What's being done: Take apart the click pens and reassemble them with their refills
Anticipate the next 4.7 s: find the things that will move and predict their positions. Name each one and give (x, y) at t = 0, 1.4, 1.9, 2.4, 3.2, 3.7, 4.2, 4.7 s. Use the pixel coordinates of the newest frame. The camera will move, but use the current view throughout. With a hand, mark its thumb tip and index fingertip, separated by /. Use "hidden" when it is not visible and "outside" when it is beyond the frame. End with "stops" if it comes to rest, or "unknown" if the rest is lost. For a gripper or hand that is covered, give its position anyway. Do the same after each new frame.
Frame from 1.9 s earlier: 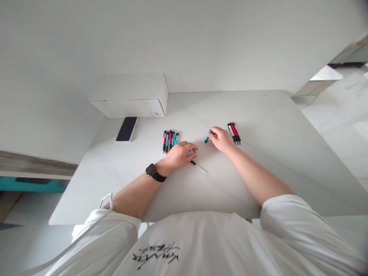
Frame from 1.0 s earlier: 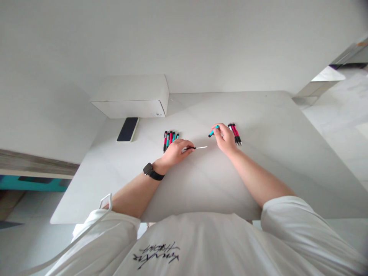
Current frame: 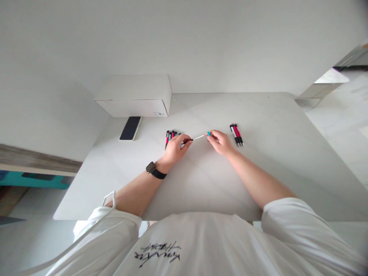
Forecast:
teal click pen barrel: (210, 135) (200, 145) (201, 145) (203, 142) (203, 141) (204, 141) (203, 142) (208, 134)
black pen grip with white refill: (189, 140) (192, 145) (191, 144) (193, 142) (194, 141) (194, 141) (194, 142) (197, 141)
right hand: (209, 137)/(206, 136) (202, 145)/(197, 144) (201, 146)/(201, 145) (203, 144)/(202, 142) (203, 142)/(202, 141) (203, 142)/(202, 142) (203, 143)/(202, 142) (212, 132)/(211, 131)

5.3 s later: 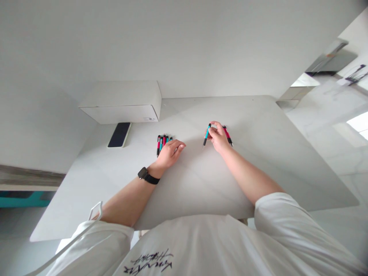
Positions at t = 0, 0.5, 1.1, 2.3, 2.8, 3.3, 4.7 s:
teal click pen barrel: (208, 132) (208, 131) (242, 113) (229, 133) stops
black pen grip with white refill: (205, 142) (205, 141) (238, 124) (233, 141) stops
teal click pen barrel: (171, 139) (171, 139) (171, 139) (171, 139) (170, 141) (192, 152) (191, 147)
black pen grip section: hidden hidden hidden hidden hidden (184, 156) (183, 146)
left hand: (184, 147)/(186, 148) (182, 147)/(187, 143) (182, 149)/(186, 144) (181, 148)/(184, 142) (172, 145)/(169, 144) (190, 155)/(188, 153) (186, 148)/(185, 147)
right hand: (209, 128)/(211, 125) (210, 127)/(212, 124) (242, 109)/(244, 105) (228, 133)/(227, 129) (223, 127)/(221, 125) (195, 151)/(193, 151) (194, 147)/(194, 148)

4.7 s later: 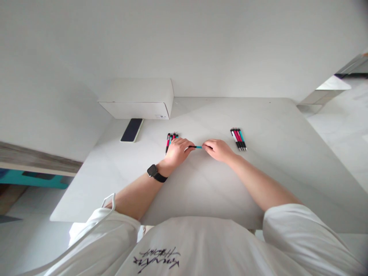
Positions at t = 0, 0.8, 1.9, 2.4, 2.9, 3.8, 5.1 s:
teal click pen barrel: (201, 148) (203, 147) (202, 147) (208, 145) (213, 137) (213, 139) (210, 142)
right hand: (204, 148)/(203, 149) (203, 149)/(203, 147) (204, 149)/(202, 146) (210, 148)/(205, 143) (216, 136)/(216, 133) (215, 139)/(214, 136) (212, 145)/(210, 139)

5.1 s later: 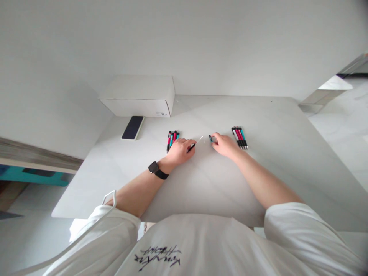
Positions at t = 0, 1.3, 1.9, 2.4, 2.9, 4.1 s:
black pen grip section: (191, 147) (189, 144) (186, 141) (186, 142) (186, 143) (189, 144)
white pen refill: (200, 140) (203, 139) (213, 128) (202, 142) stops
left hand: (194, 148)/(197, 144) (193, 144)/(194, 143) (191, 141)/(191, 142) (190, 141)/(190, 142) (191, 142)/(192, 142) (193, 145)/(194, 137)
right hand: (213, 143)/(211, 137) (212, 138)/(211, 139) (224, 122)/(222, 125) (203, 132)/(204, 136) (195, 139)/(195, 140) (194, 141)/(196, 145)

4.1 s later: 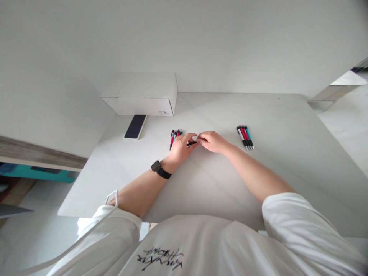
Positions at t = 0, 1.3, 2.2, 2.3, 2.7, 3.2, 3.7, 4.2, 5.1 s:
black pen grip section: (192, 143) (196, 136) (198, 132) (199, 130) (200, 130) (199, 139) (196, 142) stops
silver pen tip cone: (187, 146) (190, 136) (189, 140) stops
left hand: (196, 145)/(197, 136) (189, 135)/(189, 141) (188, 135)/(188, 138) (188, 136)/(189, 138) (186, 141)/(189, 142) (187, 141)/(193, 138) (189, 137)/(192, 136) (212, 164)/(208, 171) (210, 166)/(204, 167)
right hand: (197, 141)/(199, 144) (201, 133)/(203, 139) (203, 133)/(202, 133) (204, 131)/(203, 130) (205, 131)/(204, 129) (202, 136)/(201, 136) (198, 137)/(196, 138) (214, 136)/(217, 142) (211, 156)/(216, 164)

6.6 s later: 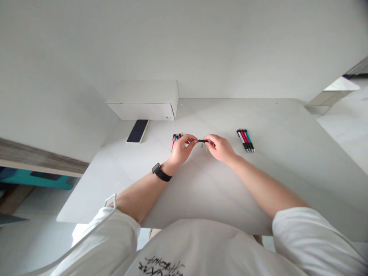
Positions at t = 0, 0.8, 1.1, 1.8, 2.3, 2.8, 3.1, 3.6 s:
right hand: (207, 144)/(204, 142) (209, 144)/(205, 143) (207, 145)/(205, 144) (209, 142)/(211, 151) (208, 143)/(207, 143) (207, 144)/(206, 142) (207, 144)/(206, 143) (205, 145)/(204, 144)

